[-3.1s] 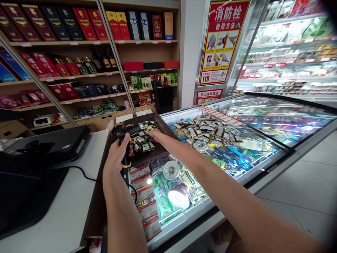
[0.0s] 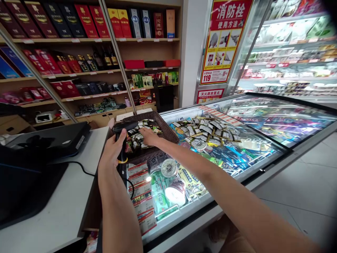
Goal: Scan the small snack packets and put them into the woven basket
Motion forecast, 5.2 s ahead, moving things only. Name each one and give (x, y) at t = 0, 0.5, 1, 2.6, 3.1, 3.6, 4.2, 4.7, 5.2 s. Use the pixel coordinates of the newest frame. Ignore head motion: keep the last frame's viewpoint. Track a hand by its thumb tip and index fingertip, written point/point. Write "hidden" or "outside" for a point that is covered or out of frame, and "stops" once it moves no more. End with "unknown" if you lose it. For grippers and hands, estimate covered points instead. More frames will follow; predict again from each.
black and yellow barcode scanner: (122, 138) (125, 137) (155, 137) (148, 136) (120, 141) (124, 139) (163, 135) (167, 136) (169, 137)
black and white snack packet strip: (142, 131) (154, 129) (187, 133) (210, 122) hidden hidden hidden hidden hidden
black and white snack packet strip: hidden hidden hidden hidden hidden (146, 141) (192, 129) (194, 129) (195, 131)
left hand: (129, 128)/(127, 138) (133, 129)/(132, 137) (163, 136)/(156, 144) (153, 133)/(145, 142) (129, 131)/(127, 141) (134, 129)/(131, 139) (171, 132)/(165, 139) (173, 133)/(169, 141) (177, 134)/(172, 142)
right hand: (145, 142)/(138, 134) (155, 125)/(155, 129) (192, 126)/(196, 126) (213, 118)/(212, 117) (145, 140)/(150, 140) (142, 141)/(147, 133) (195, 125)/(194, 127) (199, 126)/(199, 128) (201, 127)/(200, 128)

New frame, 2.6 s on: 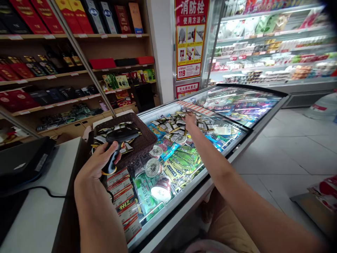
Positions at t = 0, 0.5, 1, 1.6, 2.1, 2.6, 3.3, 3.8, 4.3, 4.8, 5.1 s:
black and yellow barcode scanner: (117, 144) (84, 156) (89, 153) (134, 140) (140, 140) (142, 140) (141, 141) (125, 142) (87, 150) (102, 146) (116, 144)
black and white snack packet strip: hidden hidden (122, 147) (167, 127) (171, 127) (172, 128) (173, 131) (174, 132) hidden hidden hidden
black and white snack packet strip: hidden hidden hidden hidden hidden hidden hidden hidden (118, 145) (134, 135) (155, 128)
left hand: (121, 141)/(116, 151) (93, 142)/(95, 153) (99, 140)/(100, 150) (141, 135)/(139, 143) (144, 136)/(145, 144) (148, 136)/(147, 144) (148, 137)/(146, 145) (133, 136)/(130, 145) (94, 139)/(96, 150) (106, 138)/(109, 147) (119, 137)/(121, 146)
right hand: (187, 114)/(186, 112) (122, 147)/(128, 145) (117, 149)/(122, 139) (169, 123)/(169, 126) (174, 123)/(175, 125) (177, 124)/(176, 125) (177, 126)/(176, 128) (176, 127)/(180, 125) (117, 147)/(124, 146) (137, 135)/(142, 135) (158, 125)/(161, 127)

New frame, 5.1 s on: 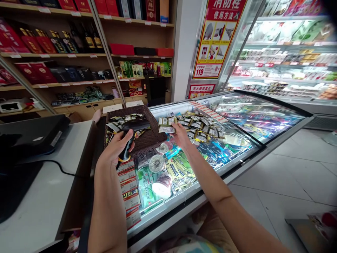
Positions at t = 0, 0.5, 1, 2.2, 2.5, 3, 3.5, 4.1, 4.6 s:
black and yellow barcode scanner: (130, 136) (143, 137) (137, 136) (99, 138) (140, 134) (155, 137) (99, 136) (70, 152) (88, 142)
black and white snack packet strip: (167, 125) (173, 128) (176, 126) hidden hidden hidden hidden hidden hidden
black and white snack packet strip: hidden hidden hidden (150, 128) (173, 126) (178, 130) (176, 126) hidden hidden
black and white snack packet strip: hidden hidden hidden hidden hidden hidden hidden (112, 137) (136, 130)
left hand: (135, 129)/(134, 138) (151, 135)/(147, 142) (144, 132)/(141, 139) (106, 132)/(107, 141) (149, 132)/(144, 139) (163, 137)/(155, 145) (110, 132)/(106, 141) (79, 143)/(78, 152) (96, 135)/(97, 144)
right hand: (171, 123)/(173, 125) (177, 121)/(177, 122) (181, 122)/(182, 122) (151, 124)/(155, 120) (177, 124)/(180, 121) (184, 126)/(186, 125) (177, 124)/(178, 120) (101, 147)/(107, 139) (141, 129)/(143, 127)

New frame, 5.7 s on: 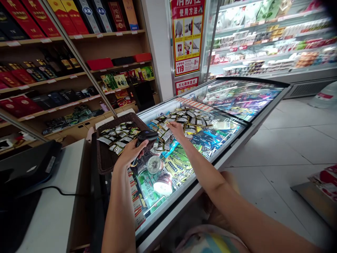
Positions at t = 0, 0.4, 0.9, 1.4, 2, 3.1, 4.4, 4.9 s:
black and yellow barcode scanner: (142, 142) (98, 149) (74, 171) (75, 167) (130, 142) (89, 156) (92, 160) (96, 155)
black and white snack packet strip: hidden hidden (118, 150) (137, 141) (163, 129) (160, 131) hidden hidden
left hand: (149, 141)/(145, 147) (108, 143)/(107, 151) (78, 161)/(81, 170) (80, 157)/(85, 164) (135, 139)/(135, 145) (97, 147)/(97, 155) (99, 151)/(102, 158) (103, 149)/(105, 156)
right hand: (166, 124)/(166, 127) (169, 127)/(168, 122) (117, 151)/(121, 149) unknown

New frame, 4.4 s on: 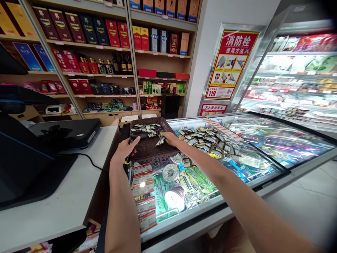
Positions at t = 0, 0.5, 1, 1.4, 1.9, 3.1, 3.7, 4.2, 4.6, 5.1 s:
black and yellow barcode scanner: (132, 142) (136, 139) (142, 139) (153, 139) (167, 141) (161, 139) (124, 140) (122, 140) (133, 140) (165, 138)
black and white snack packet strip: (161, 140) (164, 141) (168, 135) (189, 140) (189, 142) (198, 142) hidden hidden hidden hidden
black and white snack packet strip: hidden hidden hidden hidden hidden hidden hidden (141, 134) (172, 138) (194, 136)
left hand: (142, 137)/(138, 144) (145, 136)/(141, 143) (150, 136)/(145, 143) (159, 136)/(154, 143) (175, 141)/(167, 147) (168, 137)/(162, 144) (132, 134)/(129, 143) (128, 135)/(128, 145) (140, 135)/(139, 144) (173, 137)/(166, 144)
right hand: (167, 139)/(160, 139) (164, 142)/(166, 136) (168, 134)/(172, 133) (192, 138)/(193, 139) (194, 138)/(193, 141) (202, 139)/(201, 138) (166, 133)/(167, 130) (144, 127)/(144, 128) (176, 134)/(179, 136) (197, 135)/(197, 139)

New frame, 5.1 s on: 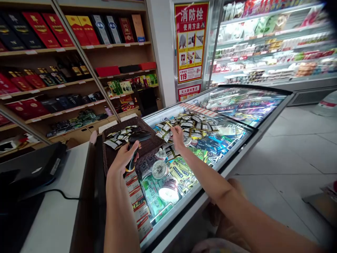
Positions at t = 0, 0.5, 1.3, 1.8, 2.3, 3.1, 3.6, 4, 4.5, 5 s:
black and yellow barcode scanner: (135, 144) (141, 143) (139, 143) (138, 144) (123, 145) (90, 161) (105, 154) (134, 147) (141, 147) (133, 146)
black and white snack packet strip: (165, 131) (166, 131) (166, 132) (166, 132) (172, 133) hidden hidden hidden hidden hidden
black and white snack packet strip: hidden hidden hidden hidden hidden (133, 138) (144, 136) (163, 136) (166, 137) (171, 134)
left hand: (141, 140)/(140, 149) (148, 140)/(146, 148) (146, 140)/(144, 148) (144, 140)/(143, 149) (130, 139)/(130, 148) (96, 152)/(99, 161) (111, 145)/(114, 154) (140, 143)/(138, 152) (148, 145)/(144, 153) (140, 142)/(138, 149)

